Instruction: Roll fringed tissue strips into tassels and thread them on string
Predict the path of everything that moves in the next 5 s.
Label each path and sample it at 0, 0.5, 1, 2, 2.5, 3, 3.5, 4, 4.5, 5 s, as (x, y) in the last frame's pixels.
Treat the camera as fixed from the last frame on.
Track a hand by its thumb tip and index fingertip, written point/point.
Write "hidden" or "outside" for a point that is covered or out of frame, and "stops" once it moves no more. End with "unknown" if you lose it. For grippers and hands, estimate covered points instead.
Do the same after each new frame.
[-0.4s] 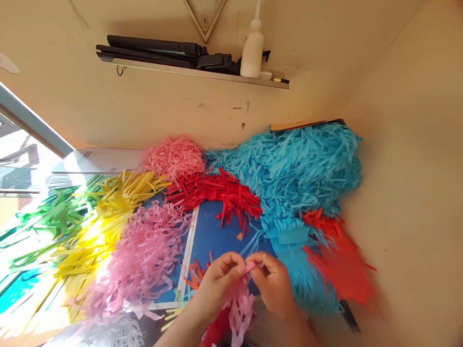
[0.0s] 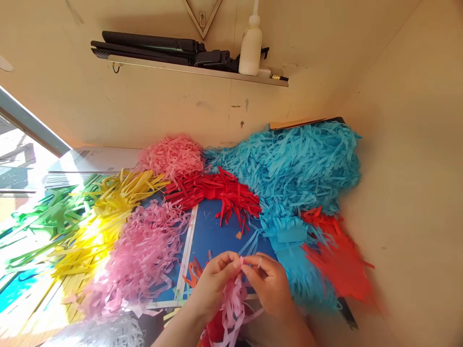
pink tissue tassel: (234, 302) (234, 299) (229, 299) (226, 291) (225, 285) (225, 280) stops
white string: (253, 262) (248, 262) (242, 262) hidden hidden hidden hidden hidden hidden hidden
left hand: (241, 258)/(239, 267) (244, 265)/(242, 266) (239, 257)/(238, 265) (234, 288)/(233, 300) (241, 317)/(237, 310) (111, 224)/(103, 230) (118, 231)/(117, 231) (112, 232)/(116, 227) (114, 230)/(111, 233) (101, 230)/(103, 233)
right hand: (244, 264)/(239, 266) (249, 254)/(245, 257) (244, 264)/(246, 283) unknown

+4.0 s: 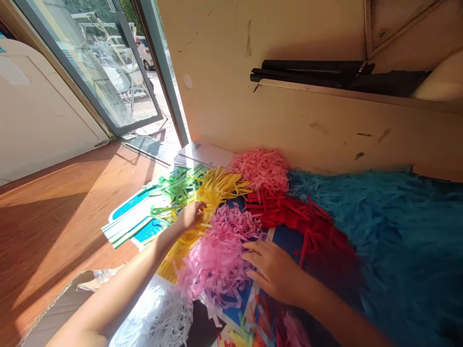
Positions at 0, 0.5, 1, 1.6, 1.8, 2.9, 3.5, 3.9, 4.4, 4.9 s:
yellow fringed tissue strip: hidden hidden hidden hidden (207, 208) (205, 180) (295, 230) (305, 269) (303, 281) (299, 277)
left hand: (204, 212)/(206, 209) (207, 212)/(203, 214) (202, 210)/(201, 211) (203, 209)/(201, 211) (201, 206)/(199, 210) (202, 138)/(204, 143) (278, 242)/(293, 238) (294, 280)/(303, 279) (286, 292)/(300, 294) (284, 266)/(282, 271)
right hand: (249, 270)/(241, 259) (215, 230)/(211, 222) (207, 208)/(209, 216) (208, 212)/(209, 218) (212, 211)/(211, 213) (207, 215)/(210, 213) (306, 225)/(283, 215) outside (356, 301)/(355, 284) (321, 285)/(316, 283)

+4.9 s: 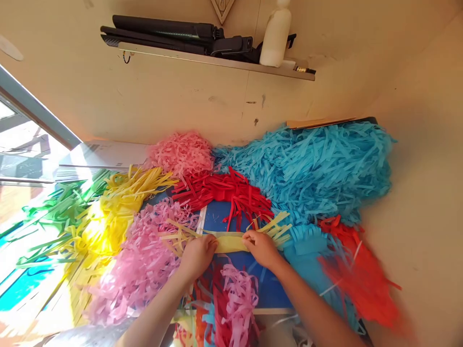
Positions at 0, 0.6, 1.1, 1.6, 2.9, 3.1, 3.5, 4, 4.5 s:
yellow fringed tissue strip: (229, 242) (232, 240) (235, 240) (233, 237) (231, 235) (233, 235) (232, 234) (231, 230) (232, 230)
left hand: (215, 241)/(215, 245) (218, 234)/(214, 238) (224, 247)/(229, 247) (221, 239)/(225, 241) (220, 231)/(215, 237) (221, 235)/(224, 236) (219, 235)/(224, 236) (219, 228)/(217, 232) (220, 228)/(222, 229)
right hand: (246, 239)/(243, 239) (247, 233)/(246, 237) (246, 239)/(240, 237) (245, 248)/(239, 238) (245, 232)/(247, 233) (242, 235)/(240, 236) (240, 237)/(238, 238) (244, 232)/(246, 233) (244, 228)/(244, 229)

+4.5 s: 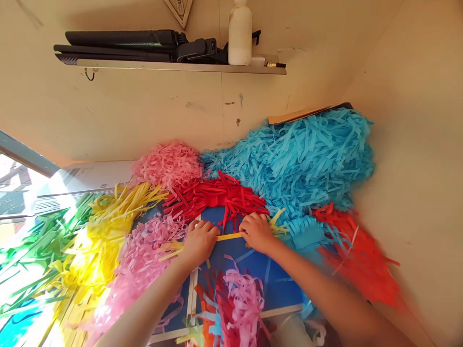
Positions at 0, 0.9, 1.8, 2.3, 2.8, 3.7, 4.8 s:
yellow fringed tissue strip: (229, 236) (228, 237) (231, 239) (231, 234) (248, 274) (205, 305) (228, 302)
left hand: (216, 236)/(218, 237) (217, 242)/(220, 243) (218, 242)/(226, 241) (225, 237)/(227, 239) (232, 264)/(240, 263) (182, 261)/(183, 264) (237, 260)/(239, 263)
right hand: (241, 232)/(241, 233) (238, 235)/(239, 238) (241, 236)/(240, 238) (237, 233)/(239, 236) (237, 272)/(240, 270) (243, 214)/(240, 217) (247, 261)/(245, 264)

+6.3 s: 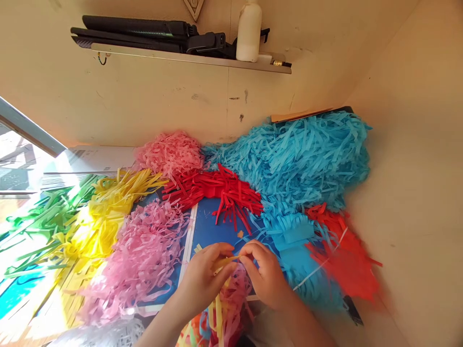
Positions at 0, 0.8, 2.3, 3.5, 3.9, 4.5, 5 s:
yellow fringed tissue strip: (220, 284) (219, 287) (212, 279) hidden (233, 272) (222, 308) (220, 295)
white string: (326, 261) (326, 261) (326, 261) (319, 264) (335, 268) (260, 260) (239, 262)
left hand: (232, 259)/(234, 255) (229, 259)/(232, 263) (224, 243)/(227, 245) unknown
right hand: (243, 256)/(240, 262) (240, 260)/(236, 259) (242, 245)/(237, 240) (344, 226)/(339, 232) (325, 232)/(315, 234) (287, 221)/(284, 221) (237, 270)/(233, 283)

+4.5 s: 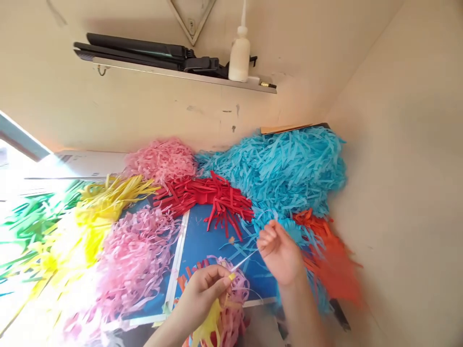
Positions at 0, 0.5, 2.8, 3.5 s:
yellow fringed tissue strip: (211, 313) (209, 301) (189, 271) (189, 271)
white string: (246, 258) (230, 262) hidden hidden
left hand: (235, 276)/(231, 287) (208, 264)/(207, 262) (3, 248)/outside (24, 251)/(22, 247)
right hand: (272, 223)/(270, 224) (226, 272)/(222, 286) (212, 239)/(205, 226) (179, 253)/(175, 241)

